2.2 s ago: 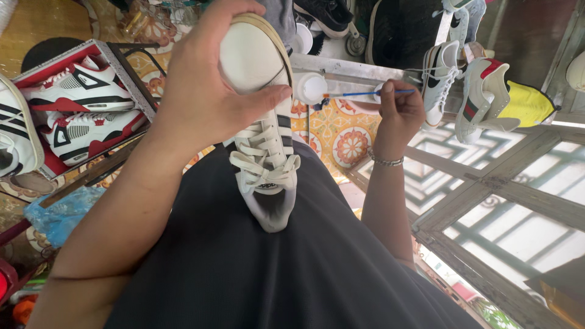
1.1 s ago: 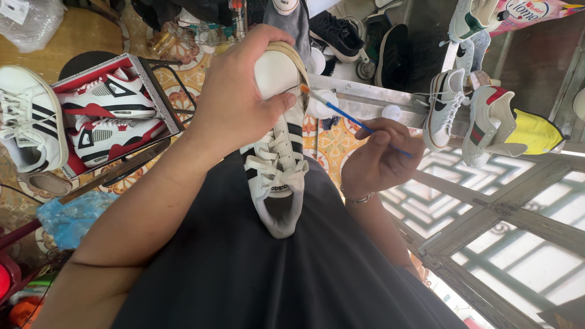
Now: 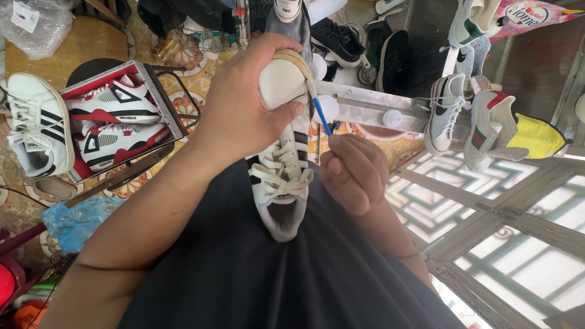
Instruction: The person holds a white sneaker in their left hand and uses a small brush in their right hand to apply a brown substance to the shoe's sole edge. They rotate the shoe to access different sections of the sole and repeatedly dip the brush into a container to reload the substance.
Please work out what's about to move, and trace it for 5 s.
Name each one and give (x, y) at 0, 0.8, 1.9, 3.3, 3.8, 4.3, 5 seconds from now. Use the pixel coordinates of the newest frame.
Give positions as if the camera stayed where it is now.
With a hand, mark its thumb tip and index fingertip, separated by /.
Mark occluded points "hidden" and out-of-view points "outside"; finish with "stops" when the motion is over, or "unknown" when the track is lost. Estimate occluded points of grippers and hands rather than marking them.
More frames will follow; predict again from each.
white sneaker with black stripes: (283, 146) (284, 149) (280, 143) (281, 143) (285, 147) (283, 150) (242, 140)
small blue-handled brush: (323, 119) (327, 102) (337, 132) (337, 144) (338, 124) (332, 124) (375, 148)
left hand: (300, 103)/(294, 53) (302, 106)/(298, 56) (295, 104)/(285, 53) (293, 102)/(282, 50) (301, 108)/(296, 57) (301, 112)/(291, 49) (235, 111)/(227, 51)
right hand: (324, 149)/(338, 159) (349, 124)/(356, 128) (365, 163)/(376, 168) (370, 168)/(381, 172) (364, 161)/(380, 164) (352, 160)/(372, 162) (386, 167)/(425, 152)

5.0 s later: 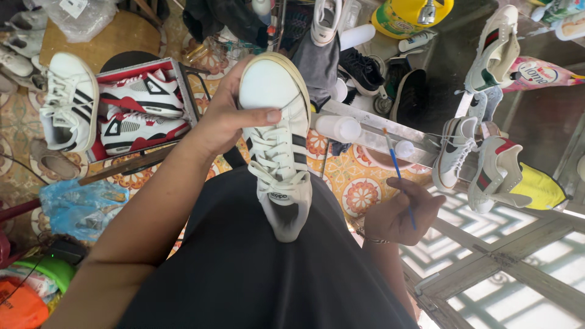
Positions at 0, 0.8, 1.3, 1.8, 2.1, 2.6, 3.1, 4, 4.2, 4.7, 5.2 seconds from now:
white sneaker with black stripes: (276, 144) (228, 149) (224, 160) (232, 152) (298, 127) (261, 126) (244, 138) (251, 145) (257, 142) (259, 151) (252, 156)
small blue-handled brush: (399, 175) (344, 130) (342, 136) (349, 128) (368, 41) (360, 102) (321, 136) (423, 154) (432, 164) (369, 144) (355, 133)
left hand: (277, 117)/(280, 63) (166, 131)/(192, 100) (207, 162)/(165, 99) (199, 145)/(168, 86) (260, 193)/(238, 88) (282, 158)/(278, 127) (271, 169)/(212, 102) (277, 166)/(237, 132) (280, 170)/(244, 141) (275, 169)/(255, 143) (285, 180)/(261, 155)
right hand: (405, 196)/(447, 187) (283, 180)/(305, 149) (290, 188)/(299, 174) (292, 188)/(309, 164) (328, 139)/(348, 65) (313, 108)/(309, 89) (290, 170)/(288, 145) (450, 163)/(450, 132) (467, 177)/(462, 149) (377, 149)/(385, 144) (351, 130)/(358, 118)

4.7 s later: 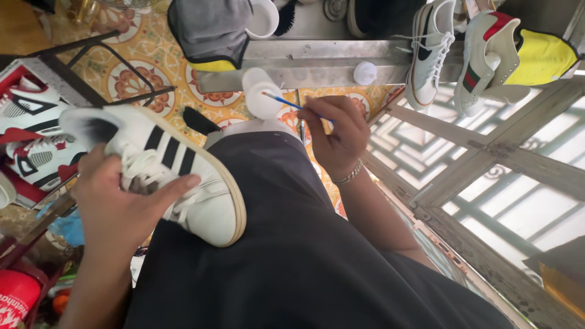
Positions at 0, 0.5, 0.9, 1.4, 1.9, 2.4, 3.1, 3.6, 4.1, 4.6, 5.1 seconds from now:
white sneaker with black stripes: (165, 169) (157, 181) (146, 179) (145, 181) (149, 176) (148, 174) (163, 178) (149, 169) (139, 173) (132, 175) (131, 176)
small blue-handled brush: (294, 106) (272, 99) (256, 96) (265, 92) (284, 86) (306, 85) (324, 101) (299, 180) (260, 207) (259, 209) (257, 201)
left hand: (195, 181)/(155, 161) (212, 190)/(168, 174) (211, 190)/(170, 179) (206, 186)/(159, 170) (226, 201)/(155, 167) (216, 194)/(159, 166) (219, 203)/(189, 177) (198, 192)/(187, 184) (193, 193)/(185, 197) (189, 192)/(181, 197) (188, 192)/(179, 199)
right hand: (308, 107)/(313, 100) (267, 94)/(267, 78) (255, 94)/(245, 80) (266, 81)/(263, 66) (299, 67)/(299, 57) (335, 67)/(333, 53) (352, 95)/(351, 82) (351, 180)/(349, 171) (283, 223)/(285, 226) (278, 231)/(277, 230) (278, 232)/(280, 230)

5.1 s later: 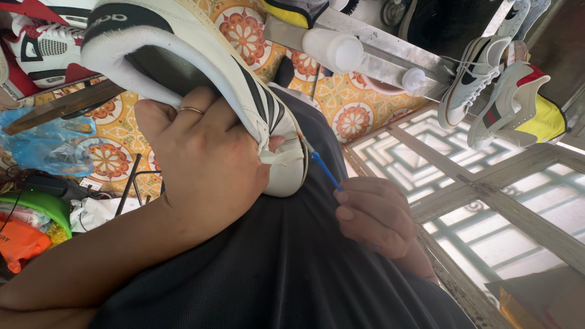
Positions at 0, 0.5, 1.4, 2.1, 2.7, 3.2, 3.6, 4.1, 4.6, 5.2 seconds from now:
white sneaker with black stripes: (219, 90) (219, 90) (214, 104) (207, 109) (211, 110) (215, 107) (210, 106) (217, 103) (216, 109) (226, 99)
small blue-handled brush: (326, 171) (331, 176) (395, 94) (379, 60) (418, 77) (366, 64) (395, 61) (398, 68) (366, 65) (366, 77)
left hand: (267, 132)/(257, 136) (277, 127)/(255, 135) (265, 150)/(242, 126) (270, 144)/(239, 119) (274, 147)/(243, 119) (277, 148)/(246, 117) (271, 147)/(240, 117) (283, 159)/(243, 116) (277, 154)/(231, 113) (262, 148)/(228, 114)
right hand: (334, 210)/(345, 209) (347, 209)/(355, 212) (411, 101)/(416, 98) (394, 47)/(398, 37) (457, 77)/(462, 65) (374, 52)/(378, 37) (425, 57)/(431, 45) (423, 70)/(435, 58) (372, 68)/(378, 67) (363, 83)/(379, 73)

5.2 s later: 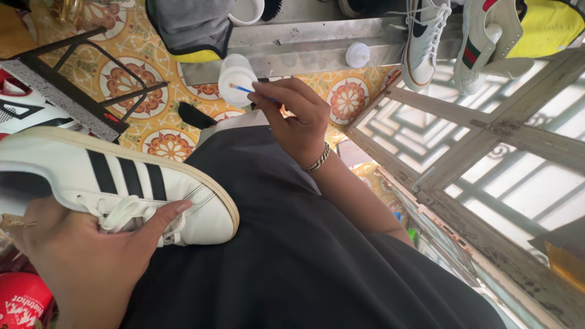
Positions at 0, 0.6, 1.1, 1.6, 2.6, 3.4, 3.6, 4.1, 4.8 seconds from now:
white sneaker with black stripes: (119, 187) (109, 206) (103, 219) (108, 215) (117, 202) (121, 206) (122, 202) (127, 195) (184, 149)
small blue-handled brush: (252, 92) (244, 98) (241, 74) (263, 63) (258, 91) (256, 85) (260, 96) (254, 98) (268, 135)
left hand: (183, 208)/(129, 199) (185, 213)/(126, 201) (176, 217)/(118, 206) (177, 215)/(122, 210) (197, 219)/(133, 196) (190, 217)/(131, 206) (195, 213)/(136, 196) (200, 210)/(141, 192) (248, 164)/(205, 160)
right hand: (256, 97)/(260, 83) (255, 99)/(249, 88) (253, 74)/(246, 76) (279, 48)/(283, 43) (285, 87)/(290, 90) (277, 81)/(271, 84) (278, 88)/(276, 93) (277, 99)/(269, 103) (286, 141)/(285, 148)

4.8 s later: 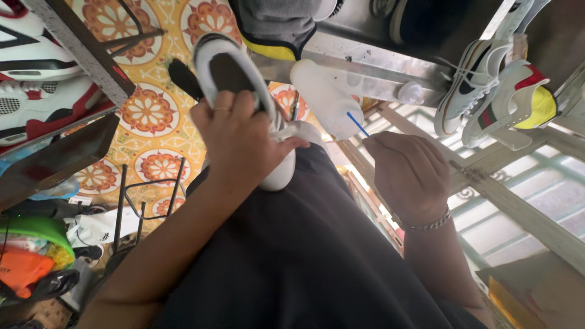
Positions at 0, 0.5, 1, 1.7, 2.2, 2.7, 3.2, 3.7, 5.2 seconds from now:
white sneaker with black stripes: (245, 105) (261, 92) (274, 93) (273, 93) (269, 92) (203, 137) (191, 169) (203, 174) (163, 190)
small blue-handled brush: (357, 125) (352, 122) (355, 136) (366, 145) (381, 157) (371, 161) (378, 151) (390, 156) (379, 152)
left hand: (304, 144)/(262, 125) (315, 124)/(279, 103) (304, 122)/(277, 114) (286, 117)/(277, 109) (294, 123)/(271, 103) (252, 172)/(202, 137) (242, 225)/(194, 174) (251, 247)/(211, 185) (230, 226)/(203, 206)
right hand: (373, 138)/(373, 144) (373, 122)/(378, 125) (356, 149)/(365, 156) (379, 158)/(394, 162) (420, 179)/(432, 183) (420, 178)/(434, 164) (426, 172)/(429, 157) (436, 178)/(439, 165) (414, 166)/(412, 157)

